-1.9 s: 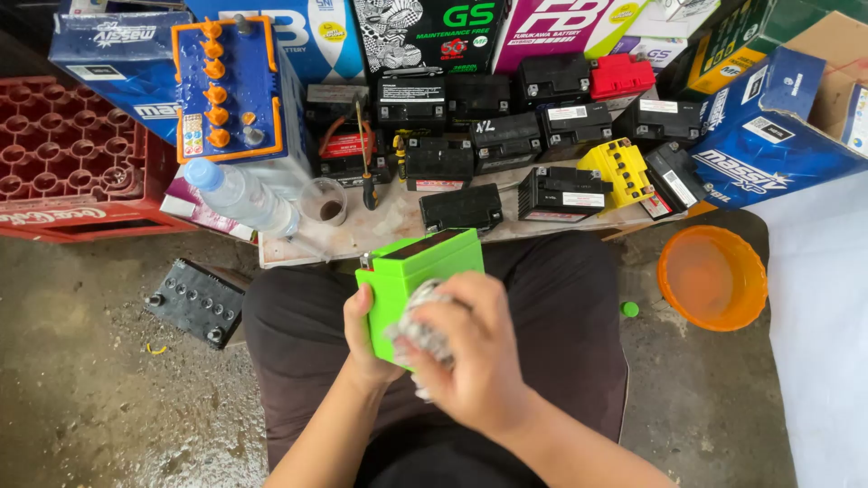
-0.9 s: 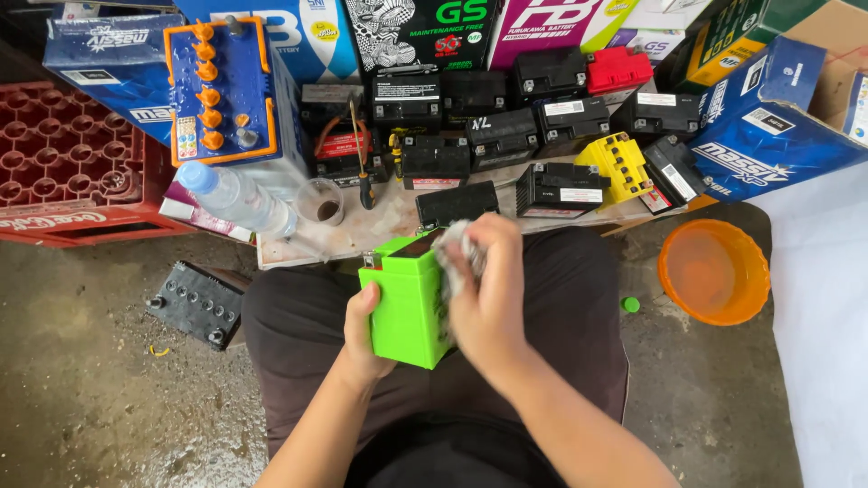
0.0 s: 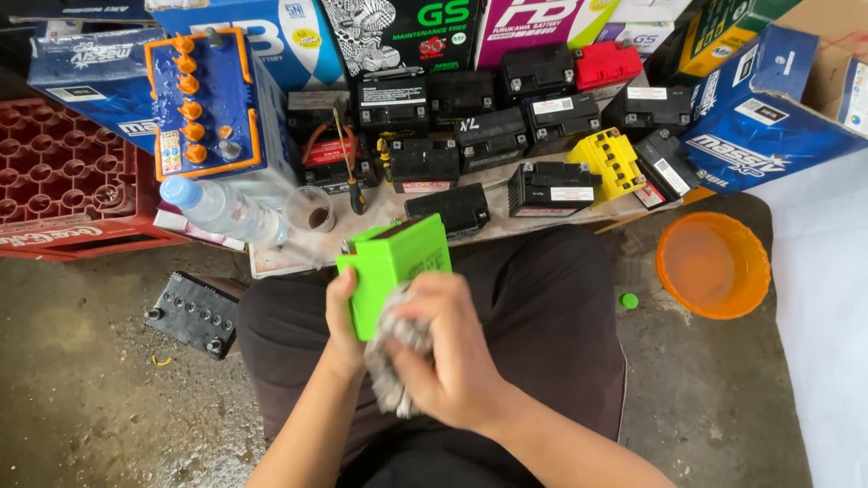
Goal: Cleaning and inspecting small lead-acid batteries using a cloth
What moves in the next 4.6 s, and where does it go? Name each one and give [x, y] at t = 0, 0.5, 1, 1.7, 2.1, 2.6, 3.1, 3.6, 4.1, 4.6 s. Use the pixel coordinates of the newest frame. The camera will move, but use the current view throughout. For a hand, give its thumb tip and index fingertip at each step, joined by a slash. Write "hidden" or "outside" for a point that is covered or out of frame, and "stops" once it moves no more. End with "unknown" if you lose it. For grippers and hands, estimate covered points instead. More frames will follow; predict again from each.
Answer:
green battery: [396, 271] [444, 199] [458, 166] [463, 190] stops
white checkered cloth: [395, 352] [477, 281] [504, 260] [524, 272] [488, 321] [502, 299] [497, 278] [546, 245] [540, 237] [508, 262]
left hand: [346, 273]/[390, 253] [439, 235]/[380, 157] [475, 250]/[397, 144] [480, 279]/[393, 170] [490, 349]/[474, 230] [452, 364]/[498, 234] [465, 330]/[491, 207] [440, 335]/[465, 221] [476, 302]/[430, 220] [451, 263]/[396, 151]
right hand: [389, 345]/[397, 311] [448, 268]/[462, 219] [477, 245]/[478, 209] [501, 261]/[522, 214] [486, 337]/[481, 285] [497, 279]/[507, 263] [496, 267]/[500, 243] [563, 224]/[572, 203] [553, 213]/[561, 193] [512, 246]/[534, 231]

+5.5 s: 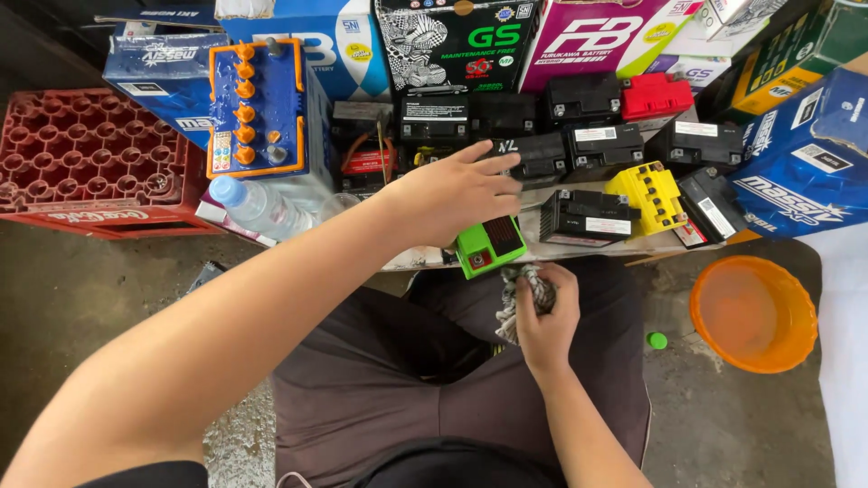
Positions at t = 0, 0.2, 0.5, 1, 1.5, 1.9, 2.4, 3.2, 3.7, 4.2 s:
green battery: [488, 243] [495, 239] [482, 215] [382, 247] [389, 258] [402, 253] [402, 246] [349, 244] stops
small black battery: [447, 259] [447, 259] [447, 259] [447, 259] [447, 259] [447, 259] [447, 259] [447, 259] [475, 231] [388, 194]
left hand: [436, 243]/[507, 207] [449, 260]/[493, 208] [442, 251]/[453, 194] [384, 285]/[366, 226] [398, 290]/[377, 241] [406, 280]/[389, 235] [411, 273]/[391, 227] [475, 291]/[473, 207] [482, 273]/[478, 219] [451, 266]/[441, 202]
right hand: [524, 274]/[539, 273] [514, 278]/[528, 275] [518, 279]/[532, 277] [516, 273]/[530, 275] [517, 271]/[531, 272] [520, 270]/[534, 272] [526, 271]/[539, 271] [521, 272]/[540, 257] [498, 283]/[530, 246] [520, 272]/[542, 247]

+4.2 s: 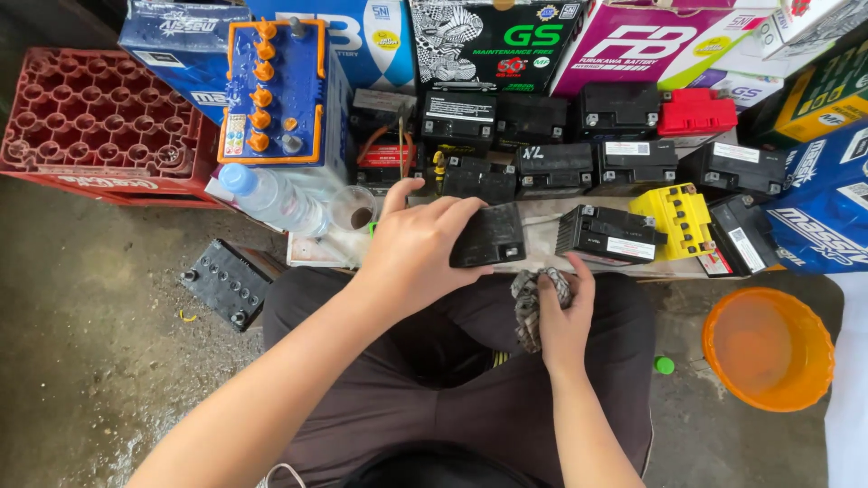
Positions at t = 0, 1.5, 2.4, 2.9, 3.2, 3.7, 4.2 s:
white checkered cloth: [537, 304] [510, 252] [373, 213] [363, 211] [423, 201] [426, 200] [412, 199]
small black battery: [486, 236] [417, 226] [421, 221] [423, 218] [363, 223] [352, 222] [347, 219]
left hand: [478, 269]/[477, 202] [426, 267]/[426, 196] [398, 257]/[344, 144] [396, 252]/[343, 149] [406, 264]/[343, 147] stops
right hand: [545, 278]/[571, 255] [491, 247]/[540, 212] [373, 229]/[365, 179] [366, 224]/[353, 183] [430, 210]/[425, 174] [438, 209]/[429, 168] [423, 211]/[413, 171]

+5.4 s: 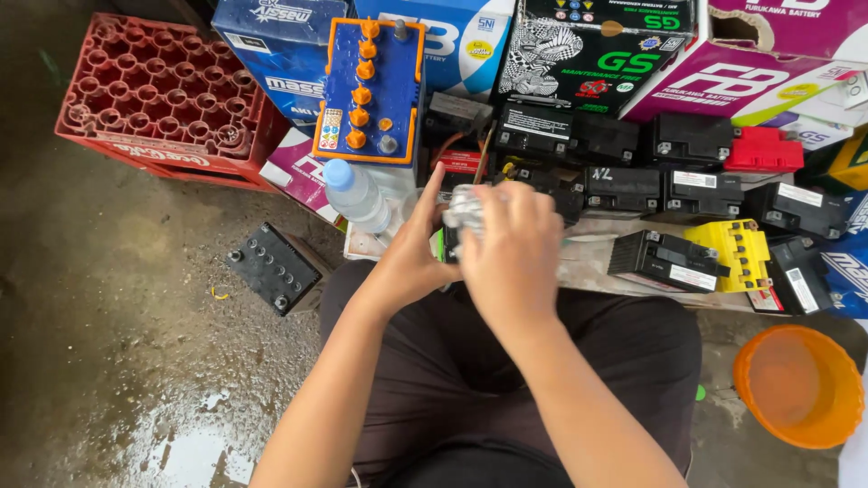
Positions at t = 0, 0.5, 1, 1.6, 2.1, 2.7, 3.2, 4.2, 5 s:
white checkered cloth: [465, 216] [452, 215] [466, 217] [444, 223] [441, 221] [599, 252] [533, 290] [606, 295] [460, 240]
small black battery: [456, 241] [455, 240] [454, 239] [538, 238] [537, 237] [494, 244] [511, 243] [529, 245] [441, 262]
left hand: [477, 270]/[435, 167] [472, 268]/[428, 163] [471, 271]/[431, 164] [471, 266]/[434, 165] [471, 266]/[429, 165] [485, 293]/[468, 182] [497, 282]/[496, 221] [515, 277]/[497, 212] [460, 287]/[442, 223]
right hand: [468, 237]/[475, 194] [458, 240]/[460, 197] [474, 235]/[472, 195] [454, 249]/[451, 205] [450, 243]/[445, 200] [601, 242]/[616, 222] [537, 282]/[538, 253] [616, 290]/[628, 271] [464, 256]/[456, 214]

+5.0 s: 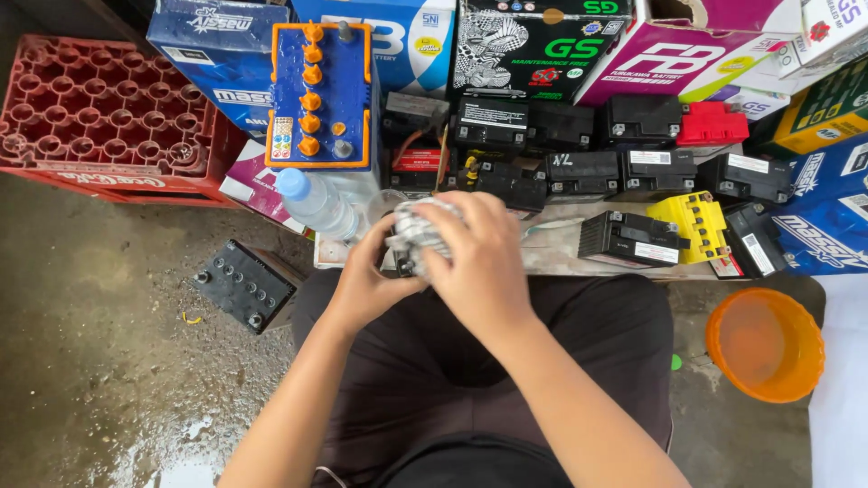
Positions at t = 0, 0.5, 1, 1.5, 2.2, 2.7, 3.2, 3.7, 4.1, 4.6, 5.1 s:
white checkered cloth: [420, 233] [399, 228] [390, 225] [390, 223] [458, 215] [505, 252] [508, 255] [507, 244] [407, 234] [399, 238] [416, 223]
small black battery: [407, 258] [485, 228] [484, 231] [483, 232] [428, 246] [446, 242] [445, 244] [442, 246] [400, 260] [480, 232] [481, 237]
right hand: [427, 249]/[413, 208] [404, 243]/[394, 206] [393, 243]/[383, 205] [397, 240]/[386, 204] [465, 233]/[458, 194] [511, 249]/[514, 225] [512, 247]/[508, 226] [508, 235]/[505, 218] [414, 247]/[399, 213] [406, 254]/[390, 216] [385, 234]/[376, 209]

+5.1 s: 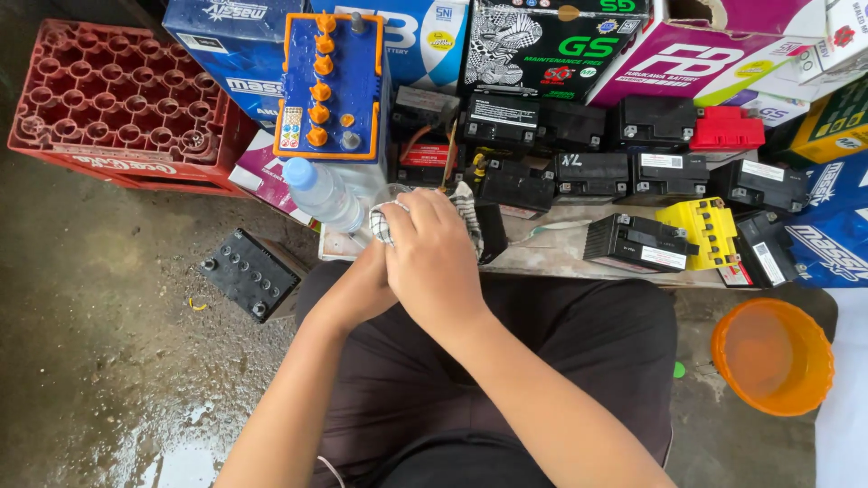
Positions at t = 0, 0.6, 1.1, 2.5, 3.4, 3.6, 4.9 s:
white checkered cloth: [423, 217] [501, 255] [459, 225] [462, 235] [442, 236] [468, 236] [436, 220]
small black battery: [488, 233] [450, 240] [410, 245] [420, 239] [402, 243] [425, 241] [416, 241]
right hand: [391, 226]/[384, 201] [507, 238]/[514, 212] [431, 253]/[420, 223] [461, 248]/[449, 213] [418, 267]/[397, 233] [463, 255]/[450, 219] [440, 216]/[436, 199]

